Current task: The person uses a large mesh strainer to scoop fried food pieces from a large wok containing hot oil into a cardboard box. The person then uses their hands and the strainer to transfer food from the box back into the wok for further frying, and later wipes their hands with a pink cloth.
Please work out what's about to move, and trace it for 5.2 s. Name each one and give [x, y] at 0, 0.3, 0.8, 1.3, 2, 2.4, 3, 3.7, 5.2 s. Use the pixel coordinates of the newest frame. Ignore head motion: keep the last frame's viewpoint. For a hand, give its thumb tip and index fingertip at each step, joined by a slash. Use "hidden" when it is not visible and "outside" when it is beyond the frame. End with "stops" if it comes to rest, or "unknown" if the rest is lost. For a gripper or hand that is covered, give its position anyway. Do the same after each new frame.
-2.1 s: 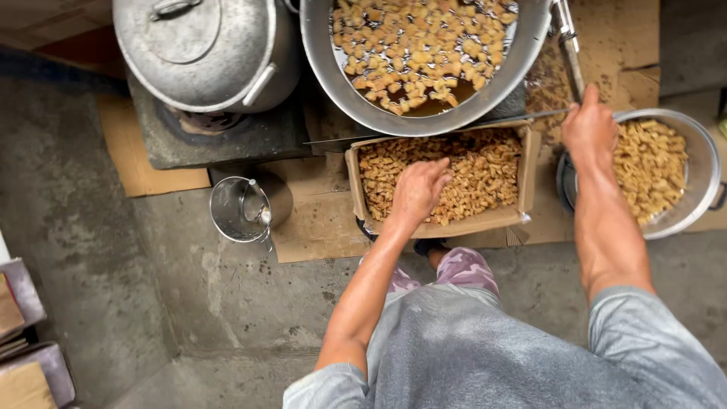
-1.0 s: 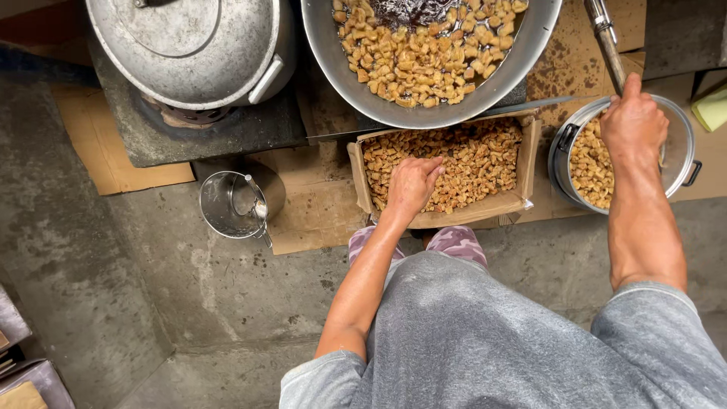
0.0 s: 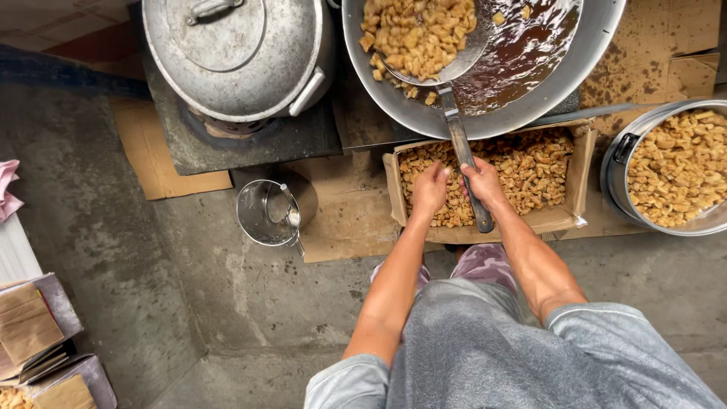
long-handled wire mesh strainer: [443, 89] [451, 85] [485, 148] [499, 161] [482, 176] [479, 177] [476, 177] [471, 179] [466, 182]
left hand: [451, 163]/[440, 153] [473, 151]/[466, 145] [506, 204]/[505, 207] [515, 217]/[513, 219] [487, 225]/[484, 226] [483, 226]/[480, 228] [479, 227]/[476, 229] [471, 229]/[468, 231] [466, 231]/[462, 230]
right hand: [461, 163]/[458, 162] [467, 176]/[463, 173] [494, 236]/[491, 234] [506, 247]/[503, 243] [478, 253]/[476, 252] [474, 253]/[472, 256] [470, 252]/[467, 256] [460, 254]/[459, 257] [452, 255]/[452, 258]

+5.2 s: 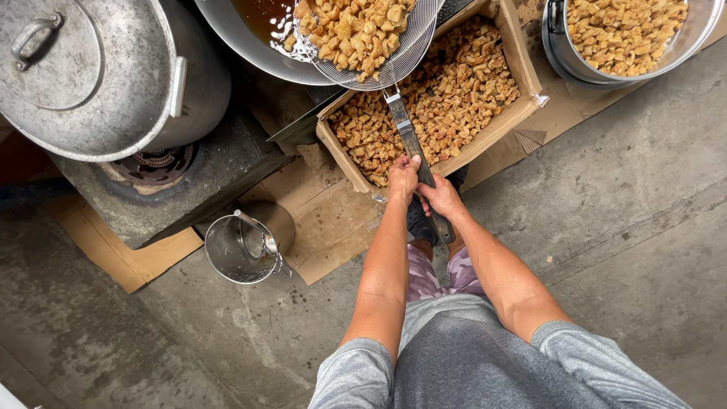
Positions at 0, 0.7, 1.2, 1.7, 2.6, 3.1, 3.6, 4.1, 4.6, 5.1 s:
long-handled wire mesh strainer: [392, 97] [392, 99] [461, 70] [705, 54] outside outside outside outside outside outside
left hand: [419, 151]/[417, 155] [417, 155]/[418, 161] [468, 139]/[469, 144] [681, 126]/[668, 132] [719, 119]/[712, 124] [715, 118]/[702, 116] [559, 109]/[528, 74] [422, 53]/outside [338, 67]/[286, 28] [258, 59]/[216, 17]
right hand: [415, 184]/[418, 187] [413, 188]/[419, 192] [463, 173]/[464, 179] [651, 149]/[657, 151] [707, 127]/outside [688, 136]/[683, 133] [546, 116]/[549, 100] outside [446, 71]/[448, 71] [317, 51]/[320, 56]

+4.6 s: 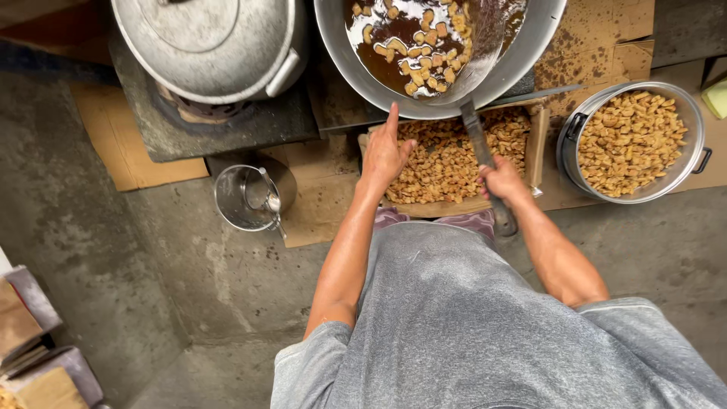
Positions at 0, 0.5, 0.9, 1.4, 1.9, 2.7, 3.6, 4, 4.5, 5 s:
long-handled wire mesh strainer: [468, 100] [402, 45] outside [389, 24] [392, 71] [424, 58] [405, 110] [426, 143] [431, 142] [424, 142]
left hand: [413, 143]/[390, 103] [359, 110]/[342, 67] [346, 103]/[329, 59] [338, 108]/[324, 65] [364, 115]/[360, 73] [353, 129]/[348, 89] [407, 172]/[404, 171] [431, 198]/[430, 203] [438, 198]/[440, 202] [431, 199]/[431, 203]
right hand: [480, 165]/[481, 164] [397, 109]/[397, 112] [407, 75]/[409, 71] [393, 106]/[395, 101] [388, 149]/[385, 148] [412, 134]/[413, 131] [398, 191]/[396, 194] [417, 216]/[416, 219] [427, 214]/[426, 216] [422, 217]/[421, 220]

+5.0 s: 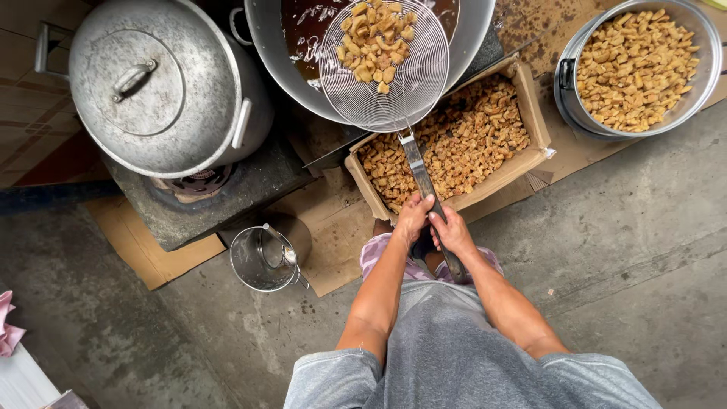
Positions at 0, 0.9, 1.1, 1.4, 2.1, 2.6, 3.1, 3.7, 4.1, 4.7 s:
long-handled wire mesh strainer: [406, 136] [411, 139] [411, 143] [412, 141] [405, 152] [400, 154] [402, 150] [534, 124] [684, 141] [720, 137]
left hand: [435, 192]/[436, 196] [436, 189]/[440, 191] [439, 192]/[435, 192] [442, 194]/[440, 191] [434, 203]/[429, 201] [421, 207]/[415, 207] [420, 206]/[416, 206] [534, 199]/[526, 192] [659, 200]/[642, 188] [692, 187]/[687, 192]
right hand: [431, 214]/[432, 219] [431, 213]/[433, 217] [431, 217]/[434, 221] [432, 219]/[439, 225] [423, 229]/[433, 229] [410, 230]/[420, 228] [410, 229]/[420, 231] [508, 215]/[513, 220] [629, 207]/[634, 212] [658, 203]/[683, 196]

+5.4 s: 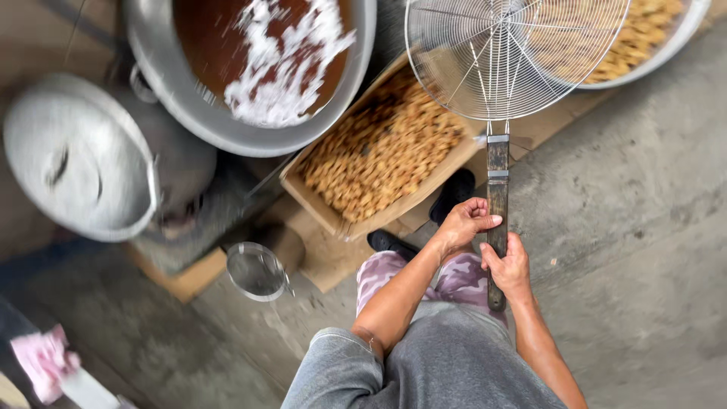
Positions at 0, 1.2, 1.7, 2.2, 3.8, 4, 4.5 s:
long-handled wire mesh strainer: [498, 134] [389, 203] [322, 185] [313, 156] [312, 166] [315, 168] [376, 202]
left hand: [501, 218]/[496, 208] [415, 252]/[416, 247] [356, 232]/[358, 229] [330, 207]/[334, 206] [329, 215]/[332, 213] [333, 217]/[337, 215] [391, 255]/[395, 257]
right hand: [483, 245]/[491, 241] [418, 284]/[423, 265] [409, 118]/[428, 95] [385, 111]/[404, 86] [359, 118]/[378, 102] [348, 154]/[356, 135] [420, 232]/[423, 224]

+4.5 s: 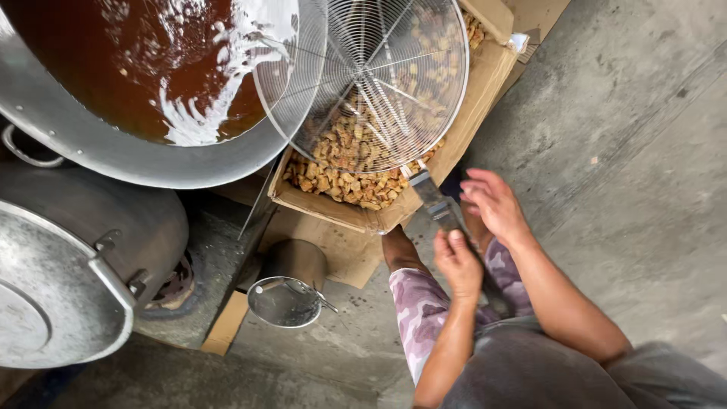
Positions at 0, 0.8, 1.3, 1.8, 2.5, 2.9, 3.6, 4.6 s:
long-handled wire mesh strainer: [416, 174] [481, 139] [465, 142] [465, 142] [465, 142] [465, 142] [463, 135] [448, 143]
handful of fried food pieces: hidden hidden hidden hidden [357, 165] [353, 165] [404, 63] [392, 68]
left hand: [455, 230]/[458, 230] [536, 167]/[537, 168] [350, 185]/[333, 170] [325, 149]/[294, 143] [332, 145]/[322, 143] [320, 159]/[320, 147] [372, 127]/[361, 111] [374, 187]/[370, 178]
right hand: [478, 188]/[474, 176] [534, 164]/[534, 151] [398, 190]/[416, 173] [385, 161]/[411, 156] [380, 153]/[377, 147] [378, 161]/[364, 147] [470, 166]/[508, 149] [453, 170]/[480, 161]

